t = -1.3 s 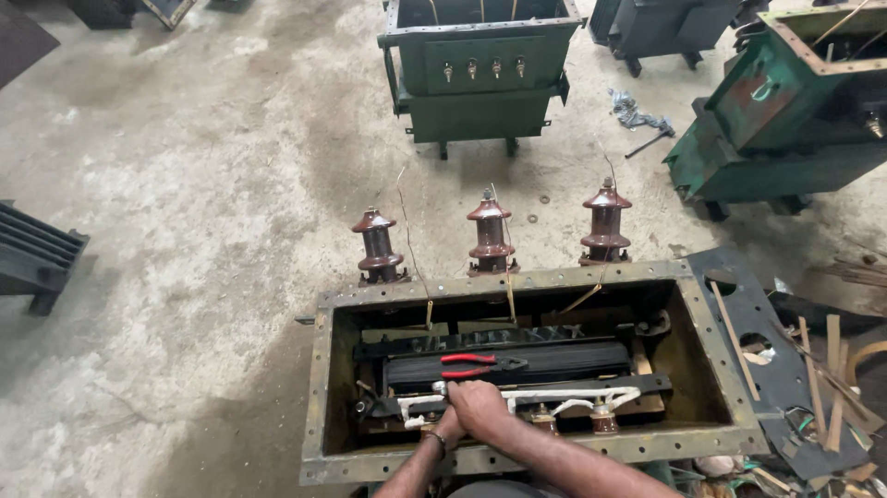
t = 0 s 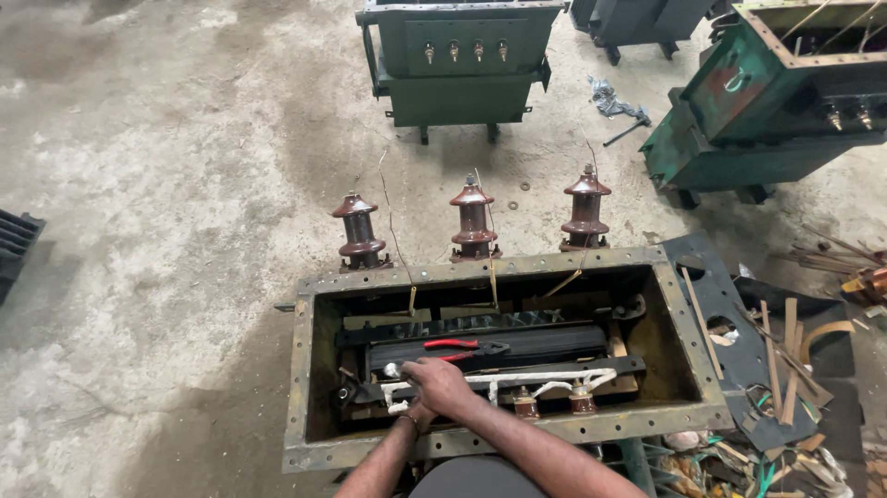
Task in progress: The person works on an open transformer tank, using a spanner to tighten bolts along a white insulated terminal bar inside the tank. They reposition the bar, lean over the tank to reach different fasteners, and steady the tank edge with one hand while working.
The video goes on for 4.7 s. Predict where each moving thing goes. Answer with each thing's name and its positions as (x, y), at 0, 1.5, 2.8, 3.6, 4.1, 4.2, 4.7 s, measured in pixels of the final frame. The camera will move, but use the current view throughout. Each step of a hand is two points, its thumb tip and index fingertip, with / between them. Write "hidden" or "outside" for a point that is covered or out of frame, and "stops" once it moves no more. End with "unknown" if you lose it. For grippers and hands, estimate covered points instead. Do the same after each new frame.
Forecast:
metal spanner: (407, 372) (503, 388) (498, 387) (495, 388) (516, 393) (513, 393) (534, 392)
left hand: (450, 396)/(459, 376) (471, 403)/(470, 393) (476, 409)/(468, 387) (470, 400)/(460, 391) (332, 369)/(286, 372) (333, 369)/(296, 377) (336, 372)/(304, 383)
right hand: (412, 380)/(407, 370) (534, 394)/(505, 386) (523, 410)/(503, 393) (528, 407)/(514, 397) (530, 405)/(500, 395) (534, 399)/(500, 392) (553, 403)/(514, 394)

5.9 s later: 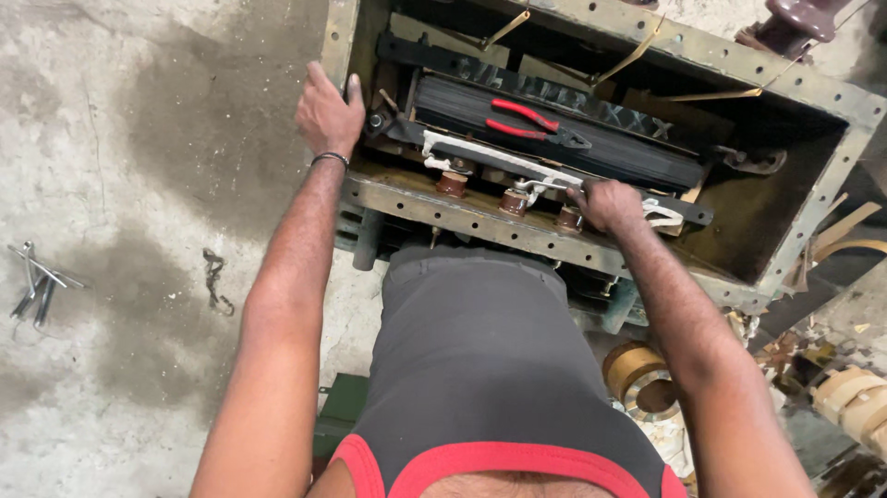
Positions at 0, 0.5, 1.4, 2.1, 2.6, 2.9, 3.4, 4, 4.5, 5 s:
metal spanner: (571, 195) (578, 198) (573, 173) (566, 194) (563, 187) (568, 179) (578, 176) (569, 171) (576, 165) (582, 171)
left hand: (354, 75)/(313, 66) (364, 74)/(332, 75) (360, 75)/(329, 76) (353, 77)/(318, 75) (353, 70)/(319, 68) (357, 65)/(326, 69) (361, 60)/(331, 62) (357, 52)/(327, 56) (357, 53)/(328, 58) (362, 58)/(333, 59)
right hand: (568, 195)/(589, 199) (565, 201)/(599, 202) (564, 176)/(579, 172) (577, 200)/(560, 191) (558, 186)/(572, 186) (562, 173)/(580, 185) (569, 169)/(589, 181) (562, 160)/(580, 169) (563, 153)/(592, 159) (563, 150)/(586, 133)

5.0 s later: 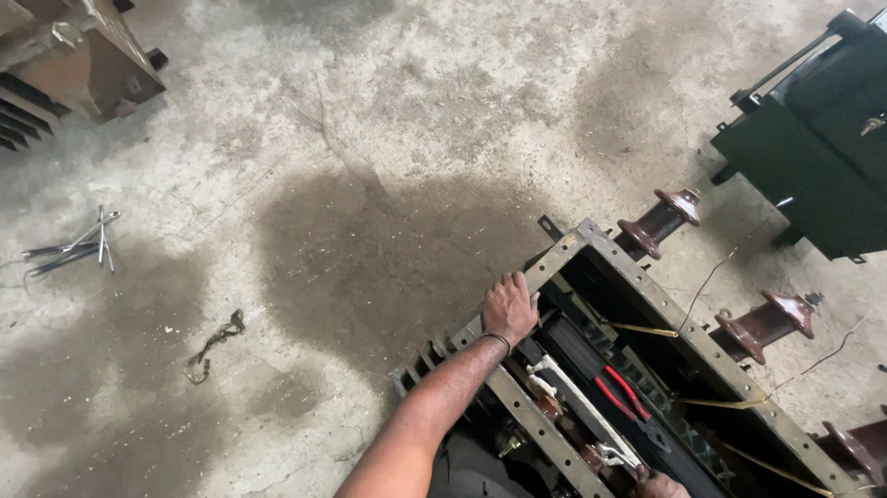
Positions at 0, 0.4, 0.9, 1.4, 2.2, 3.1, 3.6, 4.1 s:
metal spanner: (642, 474) (636, 467) (626, 461) (624, 461) (645, 482) (642, 478) (641, 475) (631, 490)
left hand: (537, 294)/(516, 282) (536, 288)/(513, 279) (534, 286)/(512, 277) (533, 284)/(511, 272) (537, 292)/(516, 279) (528, 294)/(505, 269) (516, 302)/(492, 275) (514, 301)/(494, 272)
right hand: (632, 446)/(655, 444) (637, 461)/(644, 469) (626, 459)/(633, 472) (627, 458)/(634, 463) (633, 458)/(653, 474) (617, 427)/(626, 426) (655, 494)/(659, 486) (627, 495)/(628, 486)

